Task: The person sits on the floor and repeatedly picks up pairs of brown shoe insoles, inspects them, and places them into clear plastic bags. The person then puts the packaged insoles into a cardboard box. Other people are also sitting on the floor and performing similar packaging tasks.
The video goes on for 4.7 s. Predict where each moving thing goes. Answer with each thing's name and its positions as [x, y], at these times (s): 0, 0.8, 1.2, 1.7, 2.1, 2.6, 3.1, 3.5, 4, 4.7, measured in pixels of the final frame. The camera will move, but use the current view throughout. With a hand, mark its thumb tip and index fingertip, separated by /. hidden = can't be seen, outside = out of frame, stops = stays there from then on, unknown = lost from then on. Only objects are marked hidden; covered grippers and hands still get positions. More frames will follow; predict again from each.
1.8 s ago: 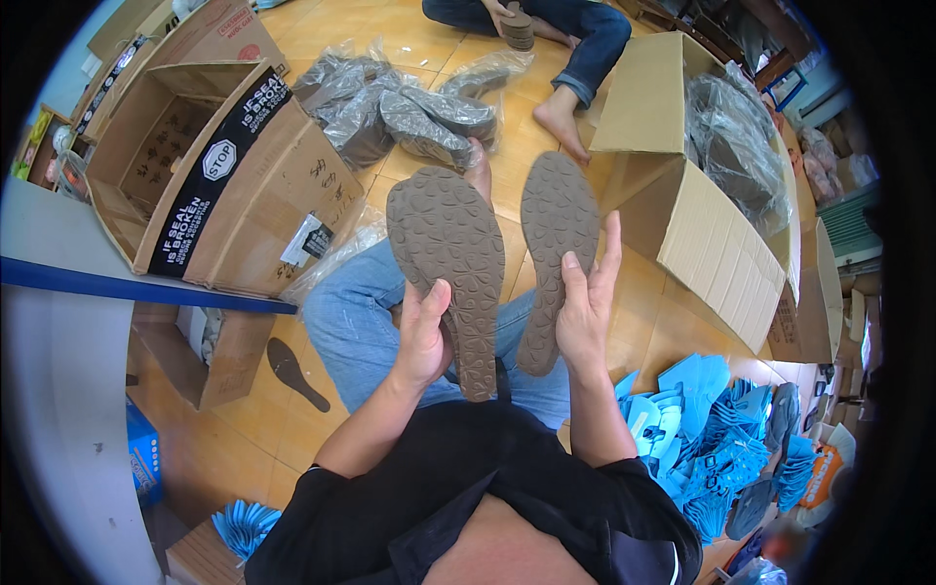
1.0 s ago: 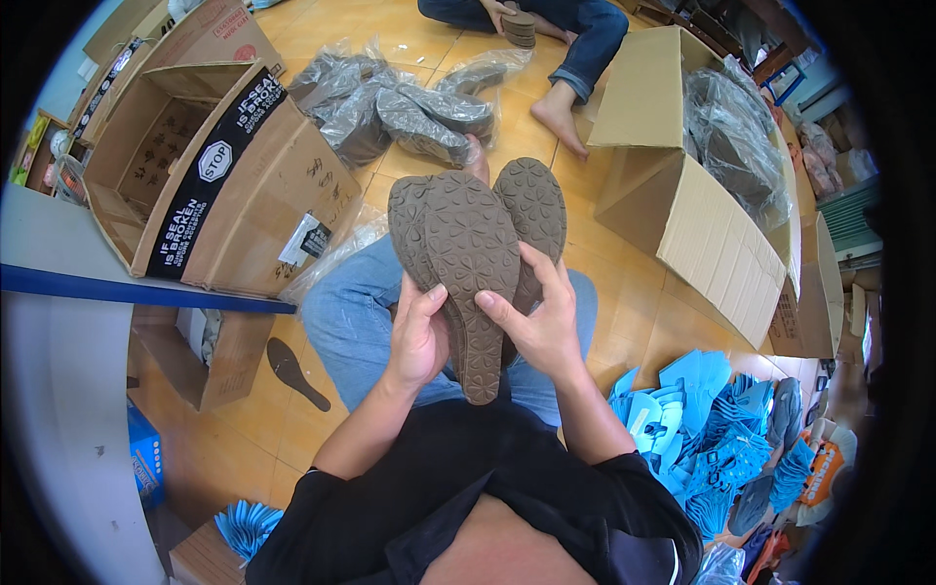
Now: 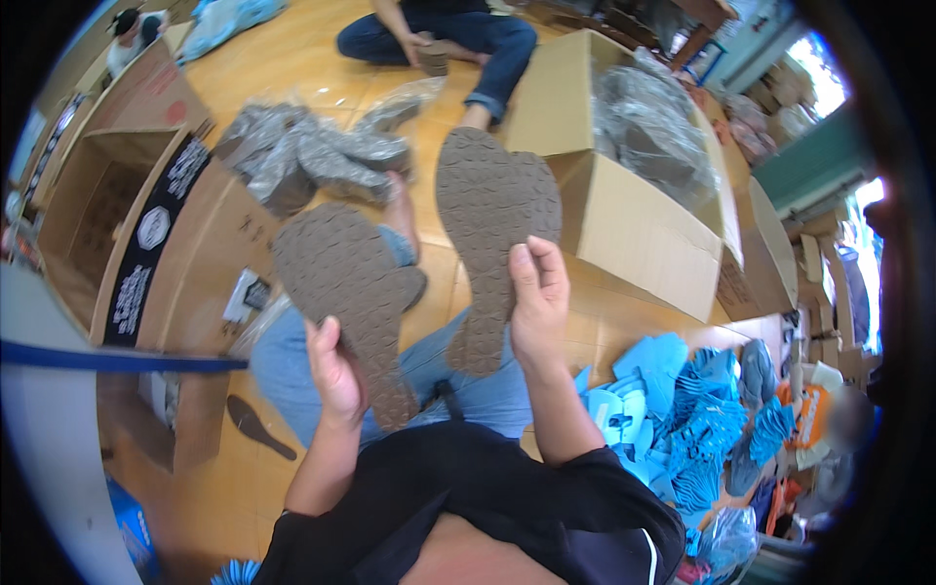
stack of brown insoles: [494, 246] [433, 278] [455, 279] [457, 280] [396, 292] [398, 300] [438, 286] [400, 285] [412, 293] [428, 299]
left hand: [329, 321]/[324, 279] [347, 332]/[347, 287] [318, 347]/[323, 288] [165, 270]/[172, 242] [379, 309]/[374, 268] [360, 319]/[392, 284] [168, 248]/[210, 209] [361, 294]/[379, 259] [371, 292]/[382, 264] [366, 301]/[377, 269]
right hand: [515, 253]/[516, 241] [460, 289]/[456, 269] [449, 299]/[449, 278] [461, 287]/[479, 235] [427, 307]/[438, 264] [453, 299]/[448, 260] [456, 289]/[450, 255] [452, 297]/[449, 266] [448, 298]/[464, 256] [458, 296]/[500, 241]

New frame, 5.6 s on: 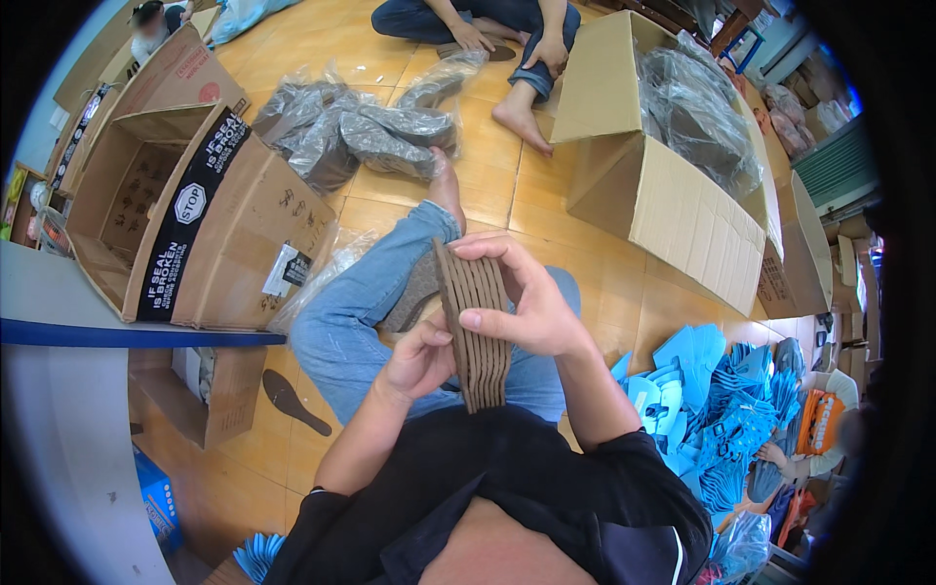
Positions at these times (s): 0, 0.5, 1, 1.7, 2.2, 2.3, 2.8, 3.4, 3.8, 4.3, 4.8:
stack of brown insoles: [477, 325] [474, 267] [450, 286] [591, 239] [573, 280] [574, 283] [577, 288] [572, 273] [584, 255] [532, 203] [519, 216]
stack of brown insoles: [414, 297] [414, 297] [414, 297] [414, 297] [414, 297] [414, 297] [445, 288] [459, 294] [416, 278] [384, 272] [395, 257]
left hand: [442, 334]/[477, 287] [404, 273]/[419, 248] [456, 299]/[453, 258] [420, 281]/[398, 267] [433, 283]/[413, 276] [435, 283]/[413, 274] [447, 289]/[423, 282] [464, 305]/[433, 280] [400, 283]/[418, 278] [359, 285]/[390, 266] [385, 275]/[387, 257]
right hand: [461, 325]/[463, 235] [481, 315]/[536, 267] [468, 348]/[500, 262] [616, 275]/[613, 276] [592, 319]/[588, 321] [592, 321]/[589, 323] [585, 326]/[584, 324] [560, 278]/[575, 276] [570, 269]/[590, 249] [521, 203]/[526, 198] [520, 216]/[547, 208]

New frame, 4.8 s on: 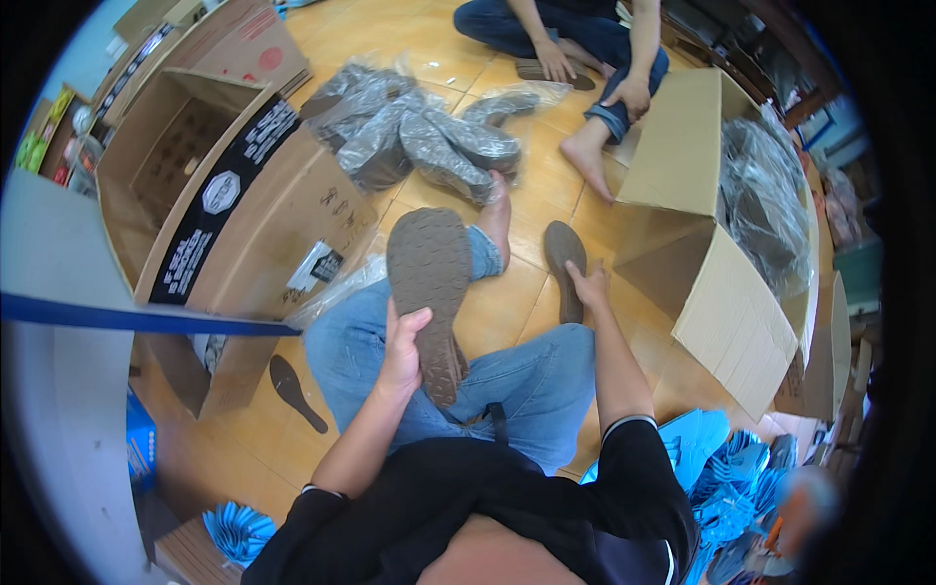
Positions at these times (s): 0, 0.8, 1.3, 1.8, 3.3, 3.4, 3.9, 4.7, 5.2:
stack of brown insoles: [566, 266] [550, 299] stops
stack of brown insoles: [431, 292] [458, 356] [434, 360] [424, 357] [417, 363] [407, 354] [454, 355] [418, 349] [441, 343]
left hand: [417, 309]/[423, 286] [443, 379]/[459, 325] [425, 382]/[451, 335] [417, 374]/[444, 335] [420, 390]/[440, 336] [404, 385]/[429, 335] [443, 378]/[455, 330] [409, 355]/[436, 328] [437, 359]/[441, 317]
right hand: [566, 261]/[594, 257] [480, 372]/[478, 336] [524, 358]/[536, 318] [535, 347]/[541, 305] [509, 366]/[514, 358] [525, 347]/[521, 351] [505, 353]/[512, 326] [538, 349]/[517, 333] [547, 354]/[531, 326]

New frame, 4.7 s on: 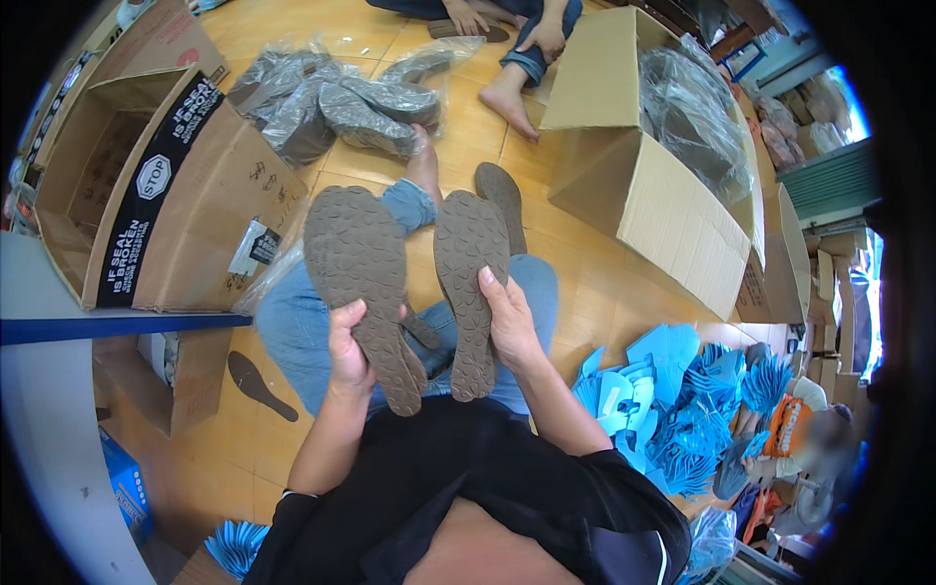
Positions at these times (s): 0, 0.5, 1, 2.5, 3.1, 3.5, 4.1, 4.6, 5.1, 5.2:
stack of brown insoles: [363, 285] [382, 276] [388, 272] [368, 277] [365, 286] [396, 284] [363, 286] [402, 278] [476, 277] [467, 269]
left hand: [356, 300]/[379, 270] [385, 297]/[382, 258] [378, 292]/[385, 255] [361, 302]/[359, 262] [336, 301]/[375, 258] [365, 308]/[379, 266] [326, 302]/[370, 266] [373, 296]/[396, 258] [302, 301]/[341, 271] [316, 296]/[367, 260]
right hand: [485, 271]/[461, 262] [496, 275]/[474, 252] [520, 234]/[526, 256] [476, 268]/[526, 208] [486, 260]/[517, 201] [470, 284]/[451, 254] [476, 275]/[468, 251] [473, 281]/[460, 255] [478, 271]/[468, 248] [468, 277]/[458, 250]

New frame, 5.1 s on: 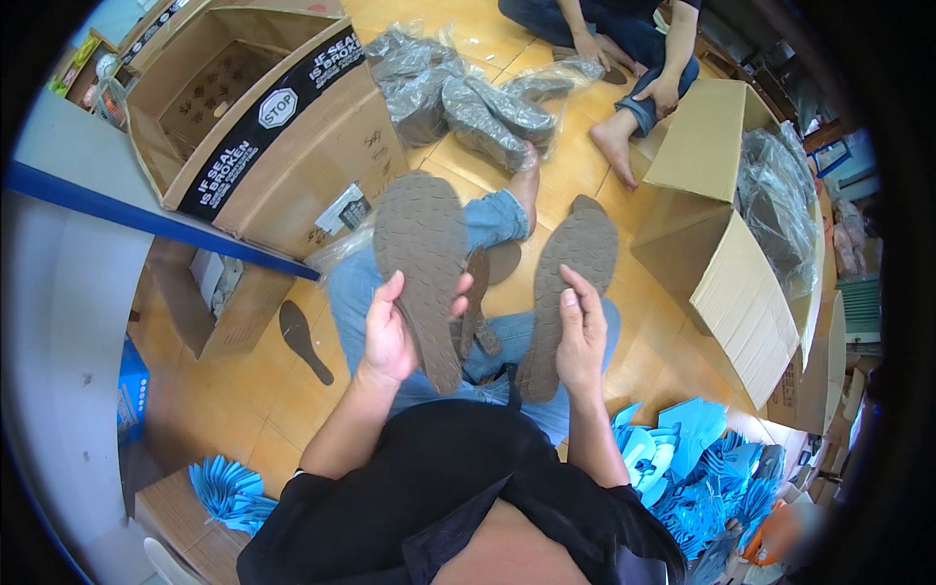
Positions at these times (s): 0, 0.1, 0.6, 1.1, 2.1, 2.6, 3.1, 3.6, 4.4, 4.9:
stack of brown insoles: [563, 300] [563, 290] [543, 292] [578, 297] [540, 331] [538, 295] [457, 247] [561, 303] [599, 221] [599, 236]
left hand: [395, 272]/[439, 256] [415, 271]/[471, 254] [480, 278]/[504, 258] [439, 262]/[504, 255] [487, 318]/[525, 303] [479, 310]/[480, 240] [482, 255]/[474, 221] [535, 354]/[548, 307] [481, 304]/[450, 277] [471, 296]/[465, 305]
right hand: [565, 295]/[562, 272] [557, 298]/[553, 271] [569, 295]/[622, 257] [575, 293]/[621, 255] [518, 311]/[553, 230] [513, 325]/[548, 264] [505, 346]/[543, 294] [573, 280]/[562, 274] [589, 232]/[604, 228] [487, 287]/[499, 284]

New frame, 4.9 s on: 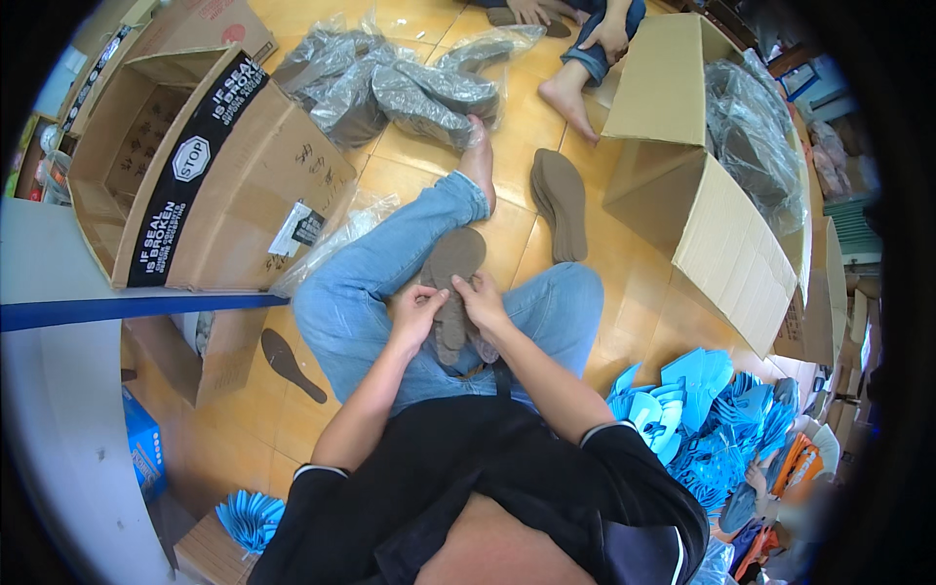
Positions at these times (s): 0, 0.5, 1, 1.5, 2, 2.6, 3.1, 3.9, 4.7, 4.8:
small bunch of brown insoles: [453, 290] [481, 256] [372, 276] [387, 294] [445, 284] [471, 293] [559, 290] [549, 301] [578, 340] [604, 311]
left hand: [441, 290]/[438, 299] [421, 262]/[475, 241] [370, 256]/[433, 214] [367, 247]/[418, 226] [420, 275]/[424, 230] [408, 270]/[447, 233] [358, 258]/[437, 221] [516, 351]/[509, 267] [510, 378]/[516, 279] [497, 343]/[503, 271]
right hand: [456, 277]/[470, 270] [528, 249]/[525, 234] [462, 354]/[449, 308] [472, 365]/[459, 343] [550, 288]/[545, 282] [555, 280]/[545, 250] [593, 266]/[581, 238] [507, 316]/[587, 212] [563, 314]/[617, 233] [639, 266]/[669, 224]

